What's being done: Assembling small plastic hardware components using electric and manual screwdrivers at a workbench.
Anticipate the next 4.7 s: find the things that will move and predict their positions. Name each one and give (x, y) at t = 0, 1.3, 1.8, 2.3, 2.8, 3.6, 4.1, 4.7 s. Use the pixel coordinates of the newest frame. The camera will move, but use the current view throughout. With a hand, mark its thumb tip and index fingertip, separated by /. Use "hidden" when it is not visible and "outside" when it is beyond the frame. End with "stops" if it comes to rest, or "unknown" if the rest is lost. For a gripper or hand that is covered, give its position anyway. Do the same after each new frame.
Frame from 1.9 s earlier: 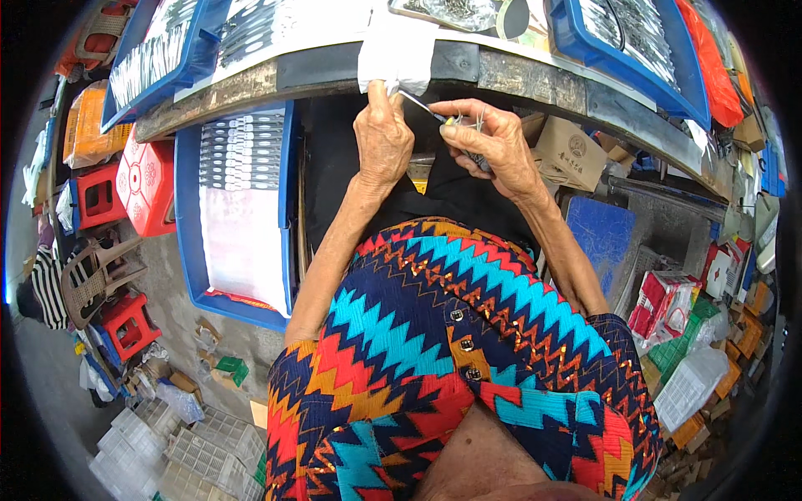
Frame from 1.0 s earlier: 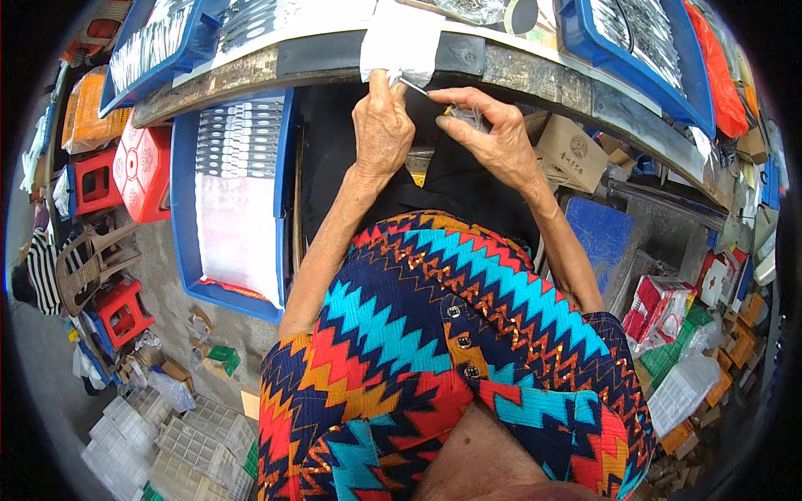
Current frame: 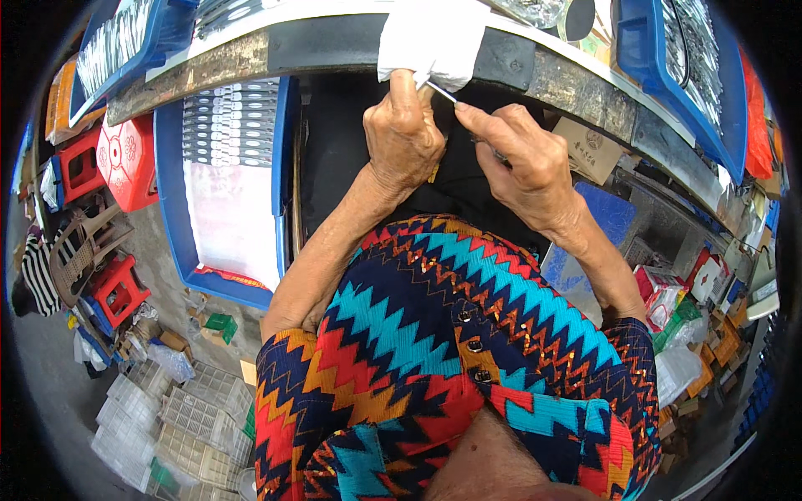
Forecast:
manual screwdriver with gray wrapped handle: (481, 129) (479, 119) (479, 118) (479, 121) (480, 117) (489, 132) (470, 116) (482, 132)
slim silver handle component: (420, 79) (415, 68) (416, 68) (416, 67) (420, 70) (421, 64) (413, 57) (416, 60)
left hand: (424, 83)/(416, 79) (420, 77)/(410, 71) (424, 77)/(411, 71) (424, 78)/(410, 73) (428, 77)/(416, 67) (423, 70)/(415, 65) (417, 64)/(406, 58) (422, 69)/(408, 68)
right hand: (484, 143)/(467, 112) (462, 138)/(459, 103) (460, 136)/(459, 99) (461, 134)/(462, 98) (477, 137)/(455, 106) (469, 126)/(455, 100) (459, 122)/(446, 91) (461, 110)/(444, 92)

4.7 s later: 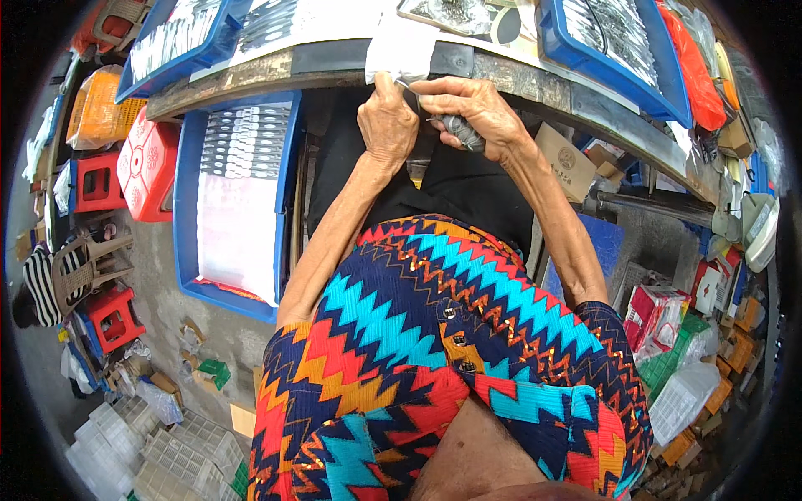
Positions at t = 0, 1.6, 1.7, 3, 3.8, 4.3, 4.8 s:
manual screwdriver with gray wrapped handle: (446, 120) (446, 151) stops
slim silver handle component: (397, 80) (261, 184) (262, 185) (271, 185) stops
left hand: (402, 87)/(391, 85) (240, 179)/(238, 183) (241, 179)/(240, 182) (253, 179)/(249, 182) (256, 181)/(254, 186) (263, 194)/(262, 192) (283, 185)/(278, 194)
right hand: (428, 101)/(416, 95) (429, 140)/(429, 140) stops

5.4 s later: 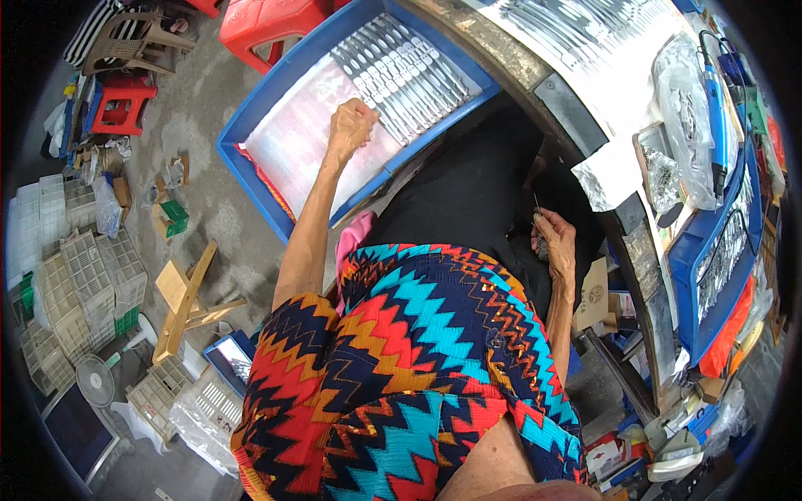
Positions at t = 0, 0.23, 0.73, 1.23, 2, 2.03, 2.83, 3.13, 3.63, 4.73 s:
manual screwdriver with gray wrapped handle: (540, 232) (538, 230) (534, 225) (530, 224) (531, 224) (531, 224) (540, 248) (540, 253) (591, 251) (599, 240)
left hand: (379, 116)/(370, 120) (382, 111)/(373, 115) (470, 70)/(461, 69) (577, 29)/(591, 32) (571, 19)/(597, 25) (571, 18)/(598, 24) (582, 191)/(580, 186) (583, 188)/(578, 190) (581, 185)/(574, 193) (579, 190)/(570, 191)
right hand: (538, 216)/(533, 213) (536, 216)/(533, 211) (530, 218)/(527, 211) (526, 218)/(524, 211) (526, 220)/(523, 212) (526, 221)/(523, 213) (545, 238)/(534, 227) (535, 256)/(532, 241) (581, 261)/(590, 241) (589, 255)/(606, 227)

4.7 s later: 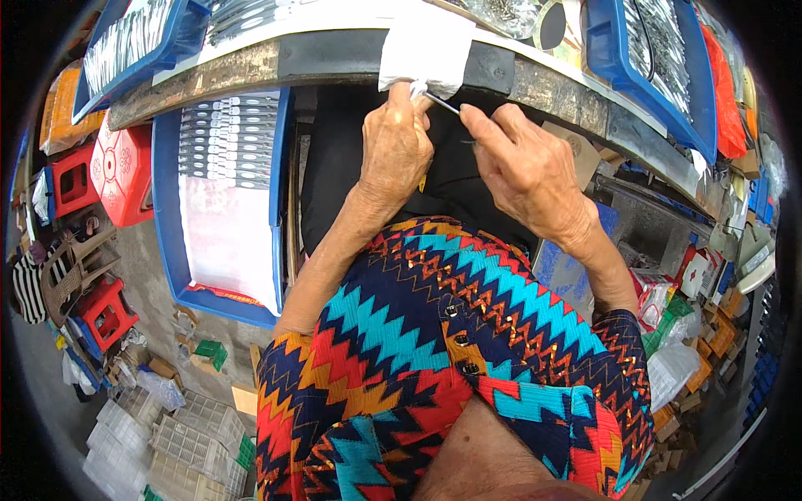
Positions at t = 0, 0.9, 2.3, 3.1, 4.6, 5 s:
left hand: (423, 96)/(419, 104) (421, 100)/(421, 95) (420, 92)/(412, 89) stops
right hand: (486, 151)/(472, 111) (479, 137)/(464, 118) (480, 137)/(463, 115) (468, 143)/(459, 115) (473, 135)/(453, 117) (466, 150)/(460, 111)

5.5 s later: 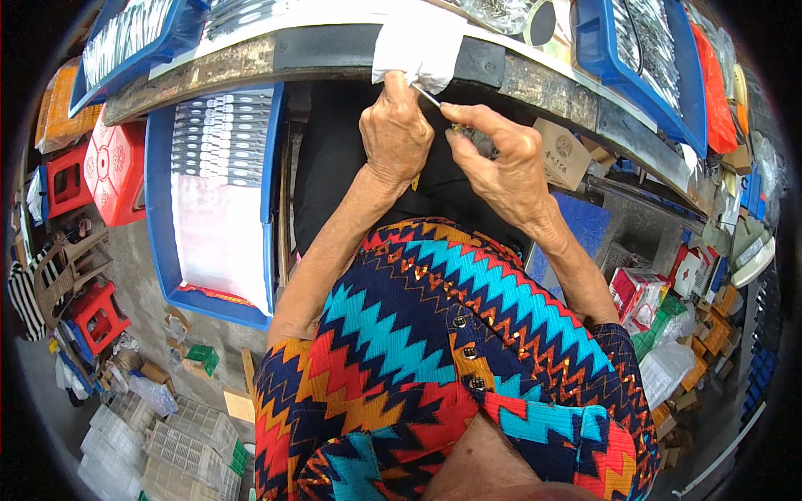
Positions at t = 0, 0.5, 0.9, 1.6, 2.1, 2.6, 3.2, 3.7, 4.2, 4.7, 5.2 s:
slim silver handle component: (411, 80) (410, 82) (406, 80) (402, 79) (406, 78) (406, 81) (405, 83) (402, 74) (398, 71) (400, 70) (406, 71)
left hand: (414, 86)/(407, 81) (409, 87)/(405, 85) (407, 88)/(400, 85) (407, 87)/(396, 86) (412, 83)/(401, 82) (412, 85)/(403, 85) (412, 89)/(403, 88) (408, 81)/(402, 78) (399, 78)/(391, 77) (402, 75)/(394, 75) (414, 84)/(399, 77)
right hand: (456, 134)/(450, 111) (469, 122)/(450, 106) (463, 129)/(447, 113) (457, 132)/(447, 110) (465, 133)/(452, 108) (463, 135)/(448, 108) (459, 141)/(447, 113) (470, 119)/(443, 96) (444, 123)/(432, 105) (447, 118)/(436, 100) (447, 124)/(440, 101)

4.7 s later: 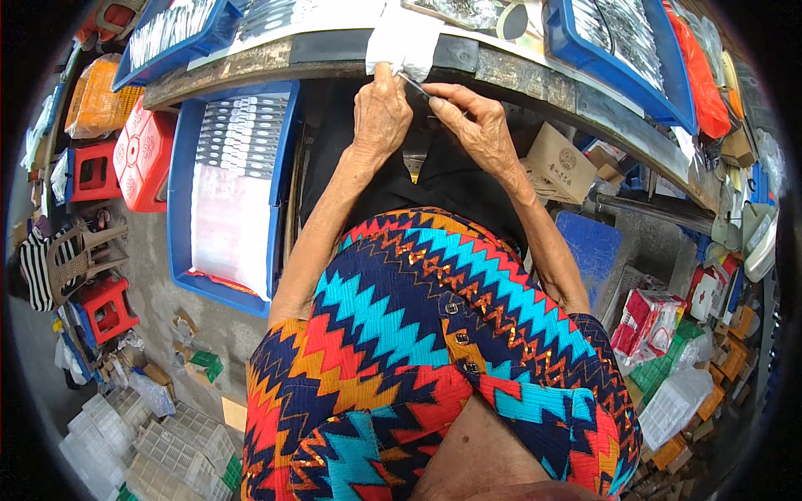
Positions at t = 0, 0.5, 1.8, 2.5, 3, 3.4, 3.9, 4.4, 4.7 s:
manual screwdriver with gray wrapped handle: (441, 108) (442, 104) (450, 154) (459, 149) stops
slim silver handle component: (396, 70) (399, 70) (386, 96) (206, 177) (211, 177) stops
left hand: (398, 75)/(392, 76) (409, 83)/(396, 77) (397, 106)/(383, 96) (197, 194)/(200, 192) (223, 178)/(222, 177) (221, 170)/(223, 173) (226, 167)/(220, 175) (226, 174)/(227, 179) (227, 176)/(227, 174)
right hand: (434, 106)/(427, 94) (435, 112)/(426, 89) (439, 145)/(435, 142) (446, 134)/(445, 137) stops

